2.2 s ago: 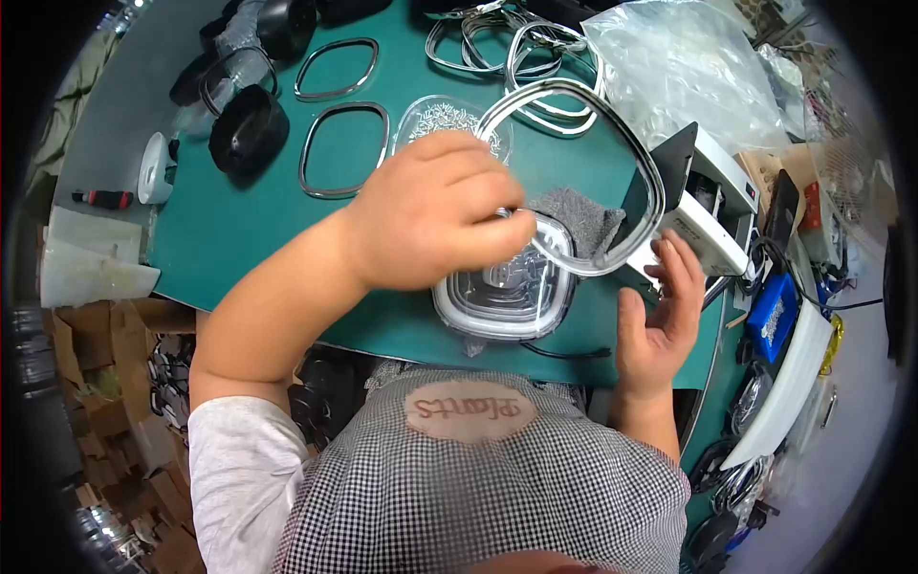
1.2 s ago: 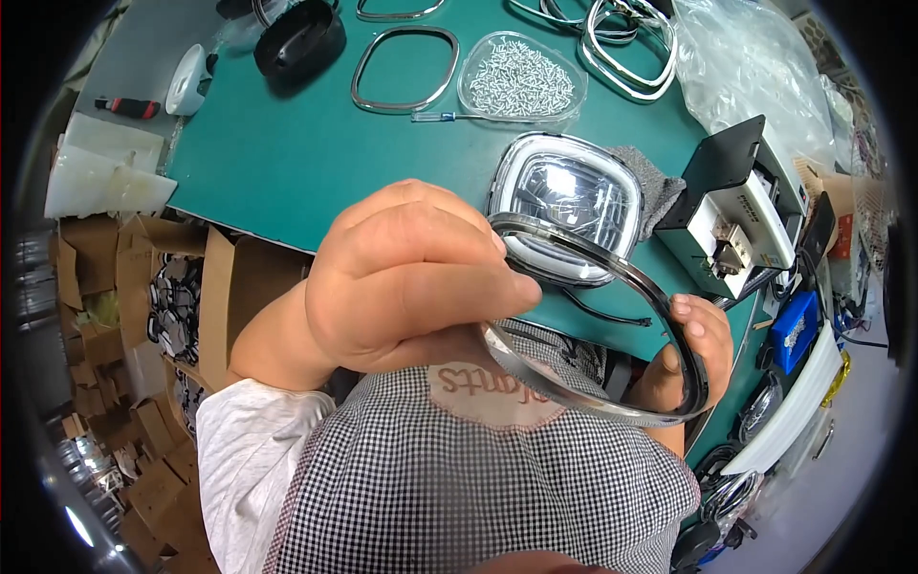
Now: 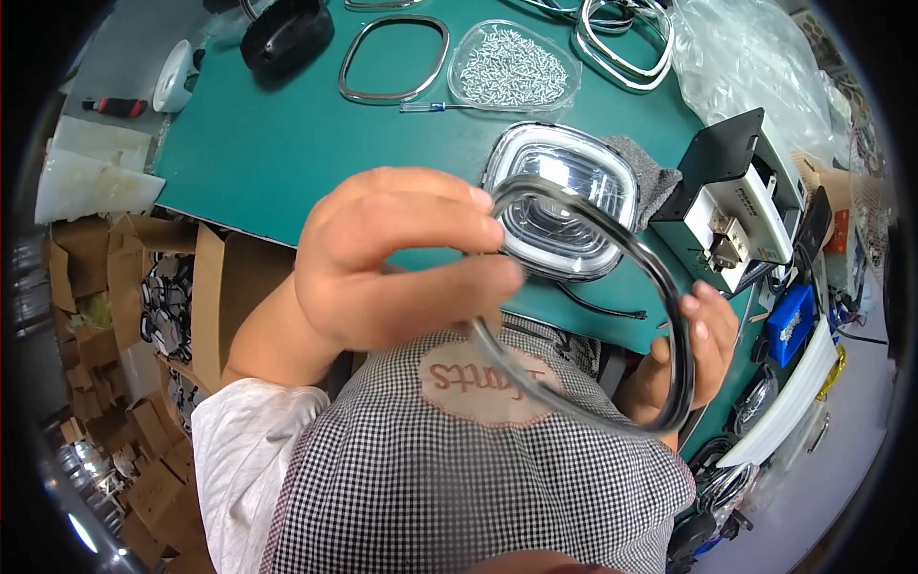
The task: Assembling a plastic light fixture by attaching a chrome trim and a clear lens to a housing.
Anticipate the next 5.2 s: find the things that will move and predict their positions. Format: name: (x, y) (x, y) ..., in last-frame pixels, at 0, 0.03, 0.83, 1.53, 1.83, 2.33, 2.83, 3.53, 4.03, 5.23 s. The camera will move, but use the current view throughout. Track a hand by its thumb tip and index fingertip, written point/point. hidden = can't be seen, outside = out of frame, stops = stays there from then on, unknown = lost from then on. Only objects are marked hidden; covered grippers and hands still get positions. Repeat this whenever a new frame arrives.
chrome trim ring: (581, 306) (569, 318) (664, 112) (659, 93) (651, 102) (736, 65) (747, 84) (595, 325) (577, 258) (511, 318)
left hand: (483, 289)/(507, 266) (479, 284)/(500, 261) (465, 12)/(557, 37) (501, 10)/(561, 43) (495, 12)/(559, 50) outside/(611, 20) (576, 102)/(581, 92) (503, 252)/(494, 212) (522, 298)/(538, 272) (466, 216)/(481, 196)
right hand: (646, 342)/(692, 311) (645, 335)/(690, 306) (755, 227)/(739, 193) (755, 245)/(715, 191) (752, 223)/(717, 203) (830, 230)/(800, 205) (796, 251)/(778, 216) (664, 336)/(696, 307) (623, 309)/(665, 296) (614, 345)/(665, 322)

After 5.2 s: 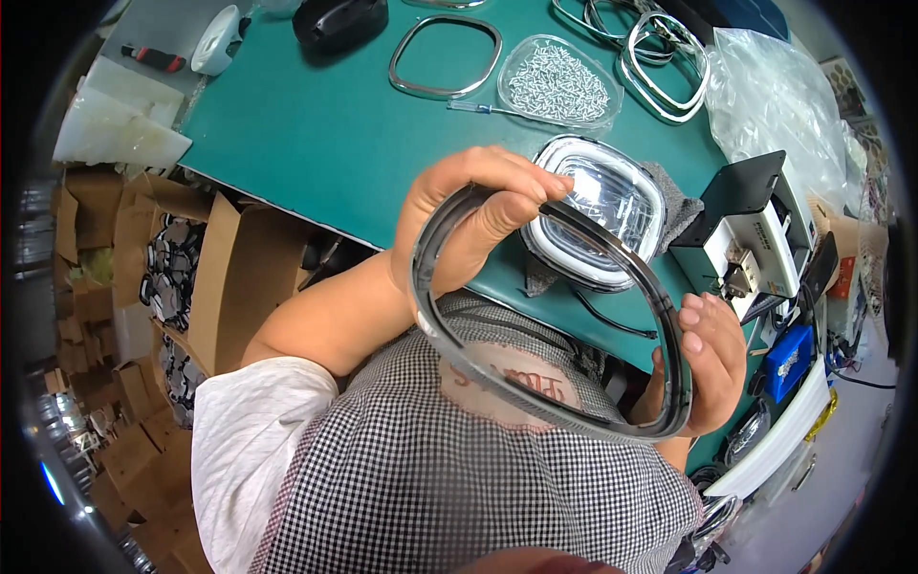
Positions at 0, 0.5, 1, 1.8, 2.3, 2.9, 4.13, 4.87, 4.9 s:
chrome trim ring: (551, 311) (595, 311) (599, 234) (592, 216) (591, 249) (592, 262) (591, 271) (605, 262) (606, 262)
black light housing with clear lens: (595, 212) (595, 212) (595, 212) (592, 216) (594, 234) (594, 243) (590, 247) (601, 241) (601, 241)
left hand: (523, 209)/(536, 194) (560, 242)/(559, 213) (561, 195)/(555, 160) (559, 164)/(548, 147) (550, 215)/(553, 164) (535, 239)/(552, 186) (559, 278)/(559, 186) (580, 258)/(573, 174) (580, 257)/(574, 175)
right hand: (638, 350)/(688, 331) (661, 335)/(695, 317) (678, 260)/(697, 218) (645, 209)/(661, 185) (663, 269)/(685, 215) (665, 287)/(683, 226) (675, 305)/(683, 231) (693, 297)/(692, 235) (691, 298)/(692, 236)

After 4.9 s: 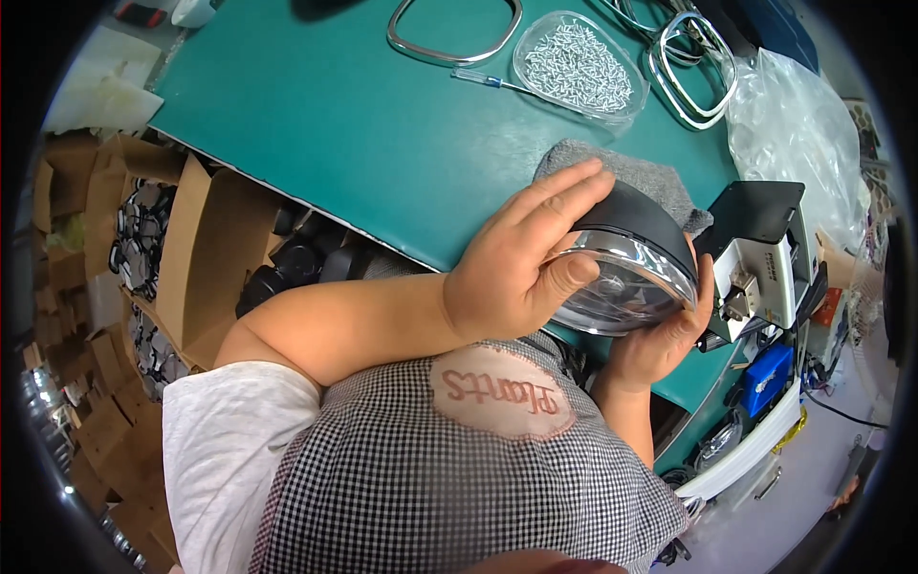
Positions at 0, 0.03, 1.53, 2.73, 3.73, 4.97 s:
chrome trim ring: (617, 276) (618, 276) (603, 282) (605, 268) (636, 268) (607, 261)
black light housing with clear lens: (620, 255) (620, 256) (610, 258) (612, 250) (652, 237) (615, 224)
left hand: (599, 276)/(598, 176) (600, 276)/(600, 177) (577, 275)/(582, 192) (581, 231)/(578, 167) (625, 299)/(667, 189) (593, 293)/(641, 169)
right hand: (701, 324)/(703, 253) (699, 324)/(703, 253) (679, 330)/(680, 250) (691, 278)/(672, 207) (639, 327)/(698, 224) (595, 299)/(662, 184)

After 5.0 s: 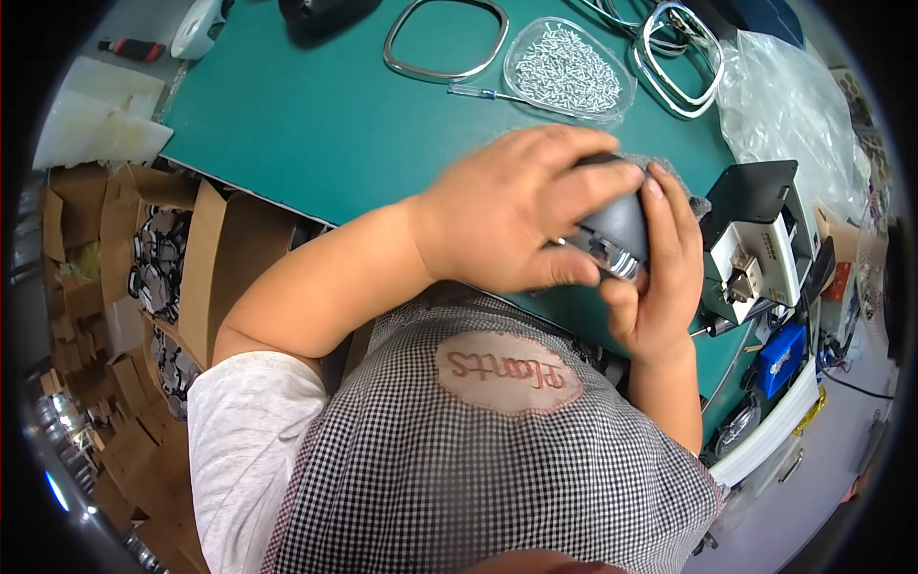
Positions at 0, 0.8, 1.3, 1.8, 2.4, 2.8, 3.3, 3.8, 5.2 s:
chrome trim ring: (600, 254) (574, 249) (570, 257) (594, 224) (602, 265) (597, 255) (586, 257) (601, 231) (626, 281)
black light housing with clear lens: (602, 220) (578, 209) (574, 219) (598, 202) (607, 229) (605, 220) (594, 222) (608, 205) (635, 251)
left hand: (589, 285)/(624, 165) (549, 259)/(577, 162) (579, 277)/(612, 185) (560, 210)/(569, 133) (611, 293)/(642, 179) (594, 270)/(614, 153) (595, 291)/(616, 154) (576, 253)/(591, 135) (637, 304)/(662, 202)
right hand: (591, 290)/(646, 177) (589, 285)/(641, 178) (572, 286)/(618, 182) (665, 279)/(671, 169) (614, 306)/(653, 192) (613, 298)/(656, 183) (584, 295)/(641, 184) (633, 297)/(678, 176) (645, 329)/(682, 213)

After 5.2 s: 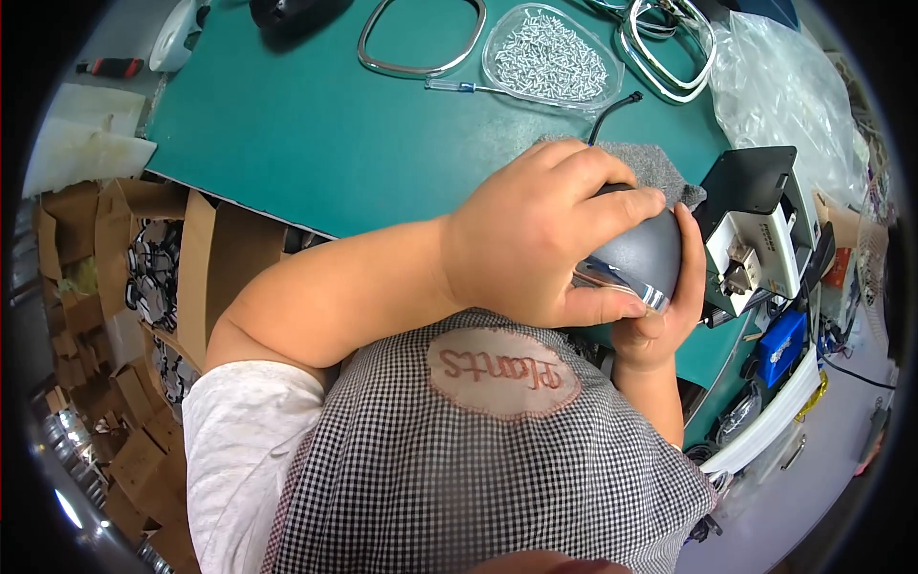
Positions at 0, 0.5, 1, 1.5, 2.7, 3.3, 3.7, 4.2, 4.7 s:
chrome trim ring: (617, 280) (605, 282) (616, 294) (617, 253) (595, 285) (595, 272) (597, 252) (598, 251) (586, 232)
black light housing with clear lens: (625, 248) (623, 248) (629, 263) (620, 225) (604, 237) (605, 229) (599, 227) (597, 236) (586, 234)
left hand: (629, 304)/(654, 197) (602, 319)/(624, 174) (622, 315)/(639, 190) (627, 247)/(612, 144) (578, 262)/(599, 175) (576, 245)/(586, 158) (603, 161)/(599, 139) (586, 277)/(578, 129) (538, 152)/(557, 122)
right hand: (636, 332)/(676, 205) (648, 344)/(690, 213) (647, 332)/(685, 220) (681, 314)/(696, 202) (589, 310)/(675, 204) (590, 296)/(670, 189) (656, 283)/(680, 183) (711, 275)/(660, 187) (688, 269)/(659, 187)

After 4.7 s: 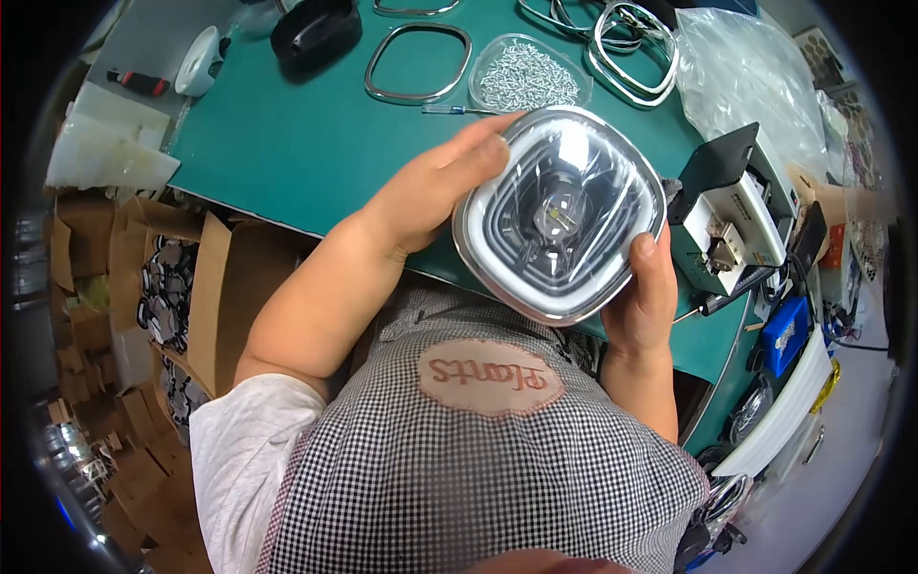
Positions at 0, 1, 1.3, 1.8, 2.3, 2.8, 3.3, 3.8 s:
chrome trim ring: (559, 214) (570, 169) (618, 179) (588, 186) (238, 236) hidden hidden hidden
black light housing with clear lens: (559, 214) (558, 186) (585, 194) (550, 200) (219, 253) (282, 354) (240, 352) hidden
left hand: (506, 144)/(529, 128) (458, 105)/(509, 144) (537, 173)/(510, 139) (474, 238)/(465, 133) (220, 272)/(224, 253) (281, 333)/(263, 351) (248, 188)/(233, 182) (351, 133)/(350, 116)
right hand: (653, 228)/(625, 173) (668, 225)/(617, 189) (661, 206)/(596, 180) (650, 212)/(593, 173) (522, 241)/(502, 185) (542, 212)/(526, 182) (549, 213)/(542, 188) (509, 207)/(512, 180)

